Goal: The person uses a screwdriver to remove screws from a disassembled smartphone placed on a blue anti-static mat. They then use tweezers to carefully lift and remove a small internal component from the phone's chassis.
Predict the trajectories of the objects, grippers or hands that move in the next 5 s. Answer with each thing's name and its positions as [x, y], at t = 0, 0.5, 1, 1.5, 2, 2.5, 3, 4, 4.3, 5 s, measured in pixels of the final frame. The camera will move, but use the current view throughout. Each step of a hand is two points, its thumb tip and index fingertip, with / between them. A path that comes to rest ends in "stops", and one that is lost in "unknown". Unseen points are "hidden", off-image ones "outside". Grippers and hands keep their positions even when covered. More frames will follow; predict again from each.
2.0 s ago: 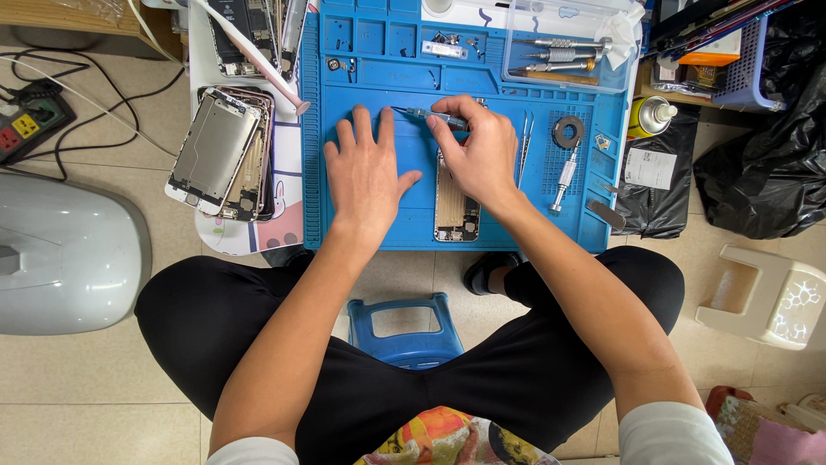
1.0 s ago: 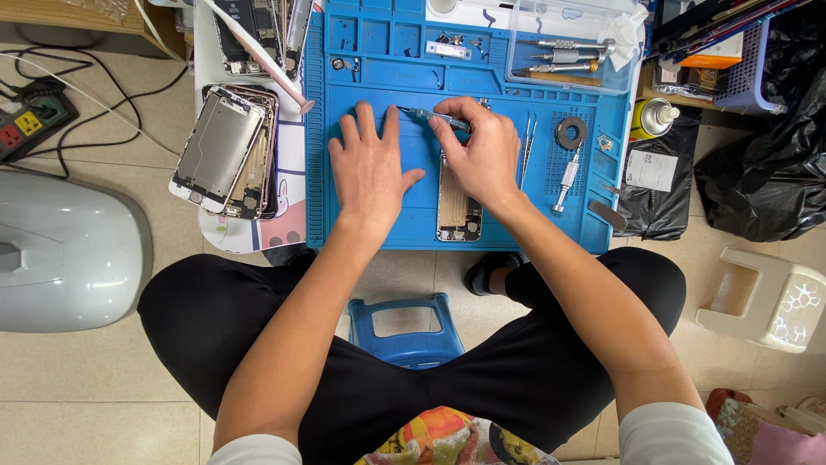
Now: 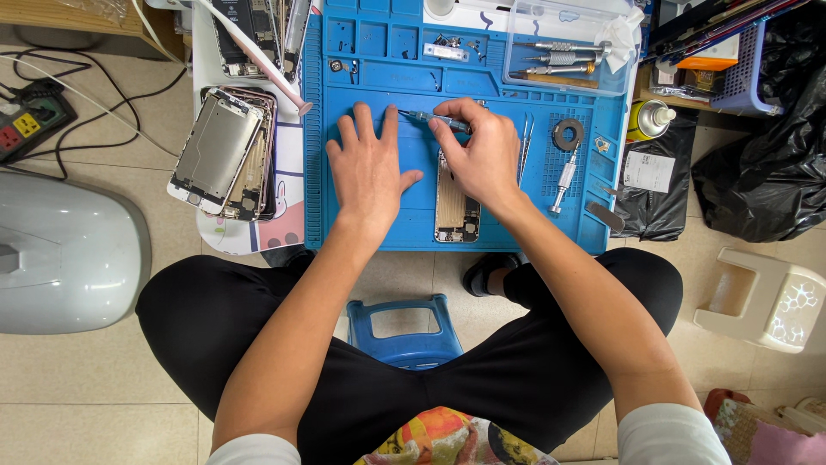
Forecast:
blue precision screwdriver: [436, 120] [470, 105] [489, 107] [487, 105] [491, 119] [474, 136] [473, 136] [471, 141] stops
left hand: [418, 176]/[389, 112] [418, 175]/[390, 106] [423, 177]/[393, 113] [425, 178]/[390, 106] [433, 188]/[406, 126] [441, 209]/[433, 154] stops
right hand: [436, 123]/[436, 114] [466, 105]/[469, 102] [480, 103]/[483, 99] [481, 103]/[484, 99] [471, 112]/[479, 117] [458, 139]/[464, 138] [457, 140]/[463, 139] [458, 138]/[464, 133] [458, 141]/[460, 128] [461, 145]/[461, 132]

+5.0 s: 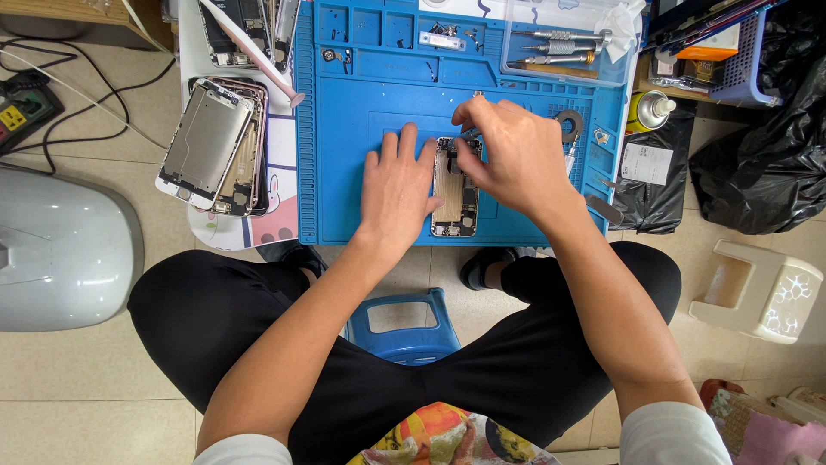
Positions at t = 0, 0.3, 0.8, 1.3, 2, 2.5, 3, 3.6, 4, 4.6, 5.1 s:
right hand: [460, 138]/[461, 125] [455, 124]/[467, 130] [462, 141]/[453, 127] [459, 138]/[462, 123] [457, 150]/[456, 131] [465, 143]/[457, 134] [465, 145]/[460, 133] [462, 145]/[459, 133] [462, 144]/[460, 132] [461, 143]/[460, 133] [472, 134]/[478, 127]

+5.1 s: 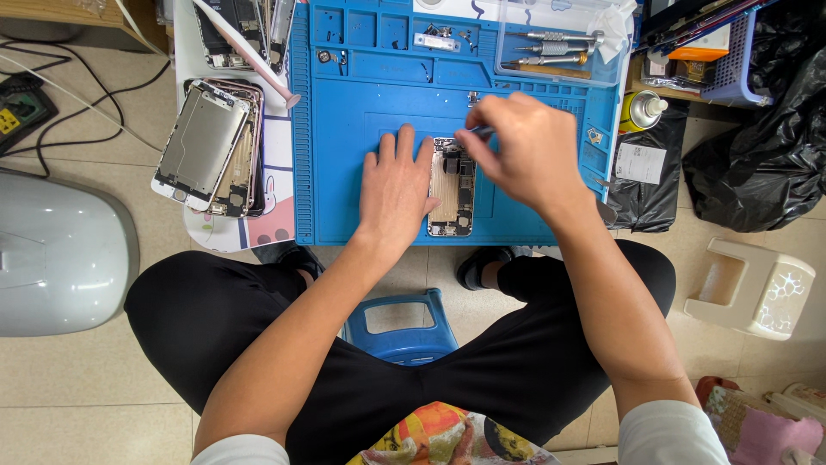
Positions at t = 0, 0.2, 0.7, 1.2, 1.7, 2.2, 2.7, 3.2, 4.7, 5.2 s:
blue precision screwdriver: [480, 132] [533, 117] [583, 178] hidden hidden hidden hidden [546, 175] stops
metal tweezers: hidden [521, 150] [521, 150] [521, 150] [526, 117] [527, 119] [543, 132] [497, 157] [480, 160] [482, 157]
right hand: [466, 133]/[472, 126] [512, 117]/[522, 119] [575, 164]/[583, 161] [546, 168]/[556, 152] [510, 144]/[521, 126] [528, 148]/[507, 133] [524, 129]/[528, 134] [477, 150]/[470, 150] [461, 151]/[456, 154] [464, 149]/[457, 151]

